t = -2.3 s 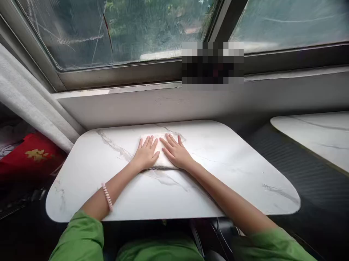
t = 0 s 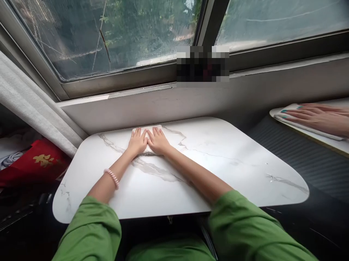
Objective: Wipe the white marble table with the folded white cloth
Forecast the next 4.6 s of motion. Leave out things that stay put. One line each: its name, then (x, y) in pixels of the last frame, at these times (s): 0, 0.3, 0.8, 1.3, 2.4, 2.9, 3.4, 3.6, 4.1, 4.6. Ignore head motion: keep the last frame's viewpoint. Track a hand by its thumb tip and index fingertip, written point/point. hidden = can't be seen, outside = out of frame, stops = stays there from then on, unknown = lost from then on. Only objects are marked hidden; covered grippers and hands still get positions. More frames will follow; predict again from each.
folded white cloth: (147, 141) (143, 196) (125, 144) (125, 150) (102, 144) (81, 194) (97, 151) (104, 142) (110, 186) (130, 150)
left hand: (146, 138)/(145, 130) (141, 195)/(143, 174) (123, 142)/(125, 135) (121, 148)/(123, 139) (99, 141)/(101, 134) (77, 191)/(82, 174) (93, 148)/(96, 142) (102, 138)/(103, 133) (110, 184)/(111, 167) (129, 147)/(128, 139)
right hand: (148, 139)/(148, 130) (143, 198)/(142, 175) (124, 143)/(126, 134) (122, 149)/(124, 139) (97, 145)/(101, 137) (72, 205)/(78, 182) (93, 151)/(95, 143) (102, 141)/(103, 134) (112, 189)/(109, 172) (131, 147)/(129, 141)

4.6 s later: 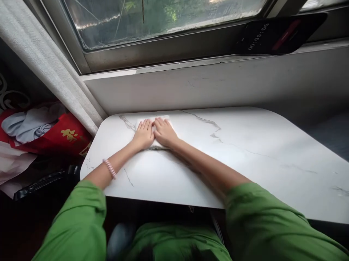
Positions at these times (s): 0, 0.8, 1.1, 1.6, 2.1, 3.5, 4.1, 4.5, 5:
folded white cloth: (153, 133) (188, 173) (191, 164) (192, 120) (231, 187) (261, 174) (248, 119) (314, 177) (329, 173)
left hand: (152, 131)/(150, 122) (191, 174)/(187, 154) (193, 160)/(193, 145) (191, 116)/(191, 108) (239, 191)/(233, 167) (270, 174)/(263, 153) (249, 117)/(244, 108) (328, 184)/(299, 155) outside/(325, 152)
right hand: (156, 130)/(152, 124) (190, 169)/(185, 151) (195, 159)/(190, 143) (195, 116)/(192, 108) (238, 189)/(242, 166) (269, 173)/(268, 150) (254, 117)/(250, 107) (328, 177)/(311, 152) (340, 158)/(313, 140)

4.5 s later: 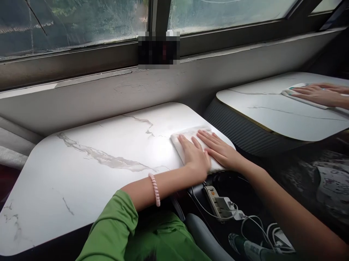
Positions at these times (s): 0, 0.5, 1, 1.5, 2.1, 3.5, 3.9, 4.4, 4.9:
folded white cloth: (201, 149) (209, 143) (177, 111) (178, 118) (189, 163) (155, 135) (153, 172) (133, 133) (130, 138)
left hand: (206, 152)/(192, 136) (215, 144)/(203, 131) (178, 109)/(173, 103) (182, 118)/(176, 110) (195, 167)/(188, 149) (155, 133)/(152, 124) (155, 170)/(151, 154) (131, 130)/(131, 122) (127, 135)/(127, 126)
right hand: (205, 147)/(196, 133) (210, 132)/(199, 123) (176, 103)/(172, 100) (181, 112)/(176, 107) (194, 158)/(189, 142) (157, 130)/(154, 122) (156, 162)/(145, 154) (133, 126)/(131, 122) (131, 132)/(128, 125)

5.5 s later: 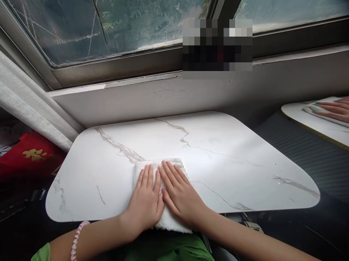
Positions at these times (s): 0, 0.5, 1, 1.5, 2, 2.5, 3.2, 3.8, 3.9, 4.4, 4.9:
folded white cloth: (161, 193) (141, 135) (135, 134) (124, 197) (115, 143) (114, 134) (80, 192) (96, 138) (96, 138) (84, 170) (89, 190)
left hand: (162, 194)/(160, 172) (136, 131)/(138, 124) (133, 131)/(134, 124) (119, 192)/(125, 171) (112, 140)/(115, 132) (110, 131)/(113, 124) (76, 189)/(82, 171) (93, 131)/(96, 128) (93, 131)/(96, 127) (82, 169)/(83, 157) (85, 183)/(92, 170)
right hand: (163, 190)/(157, 169) (141, 132)/(141, 124) (136, 131)/(136, 124) (130, 210)/(121, 178) (109, 147)/(114, 133) (109, 137)/(113, 126) (71, 206)/(77, 177) (90, 142)/(94, 131) (90, 142)/(95, 131) (80, 177)/(82, 158) (83, 194)/(90, 172)

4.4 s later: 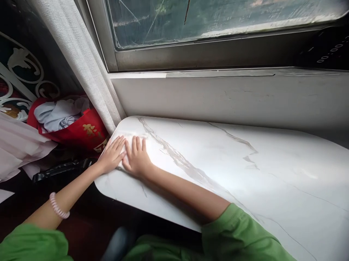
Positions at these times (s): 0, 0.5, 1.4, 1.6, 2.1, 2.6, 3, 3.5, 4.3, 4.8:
folded white cloth: (126, 153) (130, 173) (172, 150) (182, 178) (199, 177) (201, 131) (210, 153) (276, 227) (242, 135) (298, 221)
left hand: (125, 152)/(126, 140) (129, 167)/(133, 156) (170, 144)/(174, 134) (181, 175)/(183, 157) (199, 173)/(201, 156) (201, 125)/(202, 118) (213, 150)/(213, 138) (284, 236)/(276, 202) (245, 133)/(243, 122) (315, 237)/(300, 201)
right hand: (123, 159)/(126, 141) (127, 177)/(132, 157) (174, 147)/(174, 134) (184, 178)/(182, 157) (199, 177)/(199, 155) (205, 129)/(203, 119) (217, 153)/(214, 139) (281, 233)/(289, 205) (248, 133)/(245, 122) (309, 230)/(316, 202)

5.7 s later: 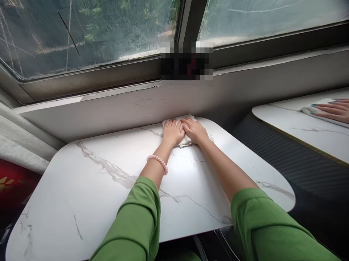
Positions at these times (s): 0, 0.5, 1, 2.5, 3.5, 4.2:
folded white cloth: (182, 131) (194, 147) (252, 193) (217, 144) (186, 140) (175, 136)
left hand: (182, 127)/(180, 121) (195, 142)/(189, 132) (275, 208)/(253, 175) (219, 143)/(214, 132) (187, 139)/(186, 129) (175, 136)/(175, 127)
right hand: (184, 124)/(179, 121) (196, 140)/(190, 132) (266, 197)/(255, 173) (221, 142)/(215, 131) (189, 136)/(187, 127) (178, 133)/(177, 125)

